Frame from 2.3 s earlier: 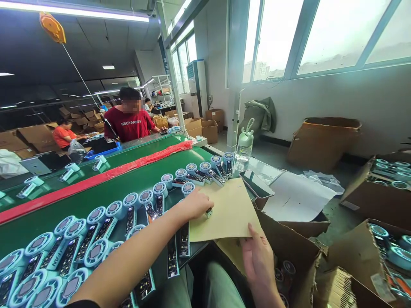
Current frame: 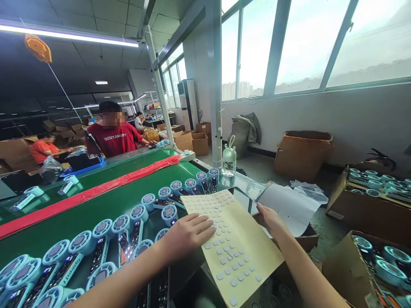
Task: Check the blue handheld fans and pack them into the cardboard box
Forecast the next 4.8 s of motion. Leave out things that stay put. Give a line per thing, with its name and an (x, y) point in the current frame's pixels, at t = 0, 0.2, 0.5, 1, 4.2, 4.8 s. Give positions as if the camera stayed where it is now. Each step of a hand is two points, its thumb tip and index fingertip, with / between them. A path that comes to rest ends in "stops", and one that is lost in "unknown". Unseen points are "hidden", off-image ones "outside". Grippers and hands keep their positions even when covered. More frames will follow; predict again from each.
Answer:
yellow sheet of white stickers: (230, 241) (250, 219) (252, 200) (247, 203) (239, 217) (239, 217)
smartphone: (249, 188) (272, 183) (310, 165) (259, 186) (235, 190) (235, 190)
blue handheld fan: hidden hidden hidden hidden (104, 276) (170, 249)
blue handheld fan: hidden hidden hidden hidden (76, 260) (209, 237)
left hand: (208, 237)/(216, 231) (224, 215)/(233, 208) (242, 212)/(241, 205) (238, 216)/(236, 209) outside (162, 269)/(152, 240)
right hand: (253, 201)/(255, 208) (299, 183)/(294, 192) (334, 171)/(325, 177) (270, 184)/(268, 190) (167, 297)/(173, 263) (200, 238)/(203, 233)

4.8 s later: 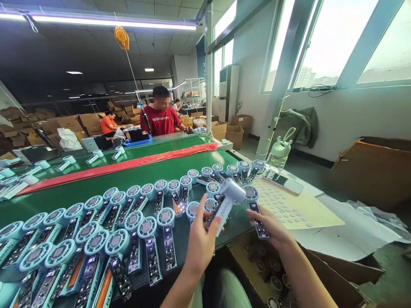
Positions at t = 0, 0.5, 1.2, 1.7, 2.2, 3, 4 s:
blue handheld fan: (225, 205) (197, 235) (217, 246) (212, 244) (253, 284) outside outside
blue handheld fan: (255, 210) (228, 198) (231, 202) stops
left hand: (219, 216)/(207, 196) (201, 278)/(193, 237) (210, 264)/(210, 241) (206, 264)/(205, 239) unknown
right hand: (246, 208)/(246, 207) (228, 202)/(229, 201) (280, 207)/(277, 205) (269, 204)/(270, 205) (251, 216)/(251, 220) outside outside

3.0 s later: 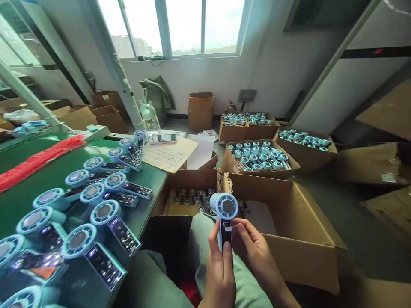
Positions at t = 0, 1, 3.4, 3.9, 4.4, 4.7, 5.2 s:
blue handheld fan: (225, 219) (261, 199) hidden hidden hidden hidden hidden
left hand: (224, 242)/(217, 222) (206, 211)/(203, 209) unknown
right hand: (237, 226)/(232, 223) (261, 203)/(264, 203) (152, 211)/(157, 205) outside outside outside outside

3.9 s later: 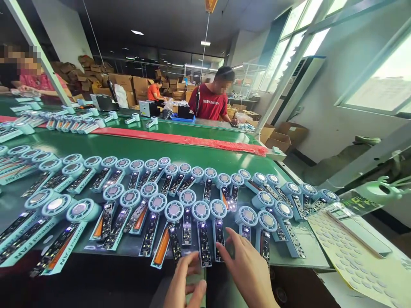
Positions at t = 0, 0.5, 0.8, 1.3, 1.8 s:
blue handheld fan: (203, 229) (207, 236) (204, 240) (205, 255) (209, 254)
blue handheld fan: (219, 227) (223, 228) (230, 237) (232, 255) (234, 252)
left hand: (203, 277)/(196, 253) (213, 245)/(214, 243) (215, 249)/(214, 252) (211, 268)/(204, 256) (215, 261)/(209, 256)
right hand: (219, 241)/(225, 230) (221, 239)/(221, 228) (229, 245)/(225, 246) (237, 267)/(229, 257) (239, 264)/(231, 254)

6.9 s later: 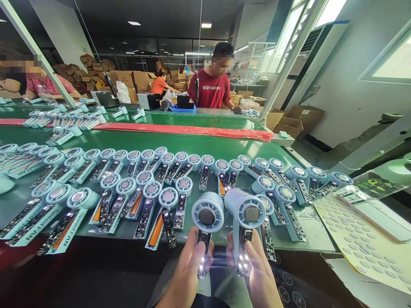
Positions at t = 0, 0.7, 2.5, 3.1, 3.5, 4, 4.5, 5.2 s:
blue handheld fan: (205, 236) (204, 229) (211, 129) (211, 129) (211, 129) hidden hidden hidden
blue handheld fan: (245, 233) (224, 223) (220, 131) (220, 131) (220, 131) hidden hidden hidden
blue handheld fan: (222, 178) (222, 178) (222, 178) (221, 178) (220, 176) (218, 176) (217, 197) (200, 242)
blue handheld fan: (234, 176) (234, 176) (234, 176) (232, 176) (233, 176) (235, 174) (242, 184) (230, 234)
left hand: (201, 239)/(206, 230) (213, 239)/(214, 250) unknown
right hand: (246, 238)/(237, 226) (225, 240)/(227, 223) (220, 146)/(224, 149) (225, 179)/(227, 186) (226, 175)/(225, 180) (230, 170)/(227, 175) (232, 204)/(241, 184) (232, 247)/(222, 234)

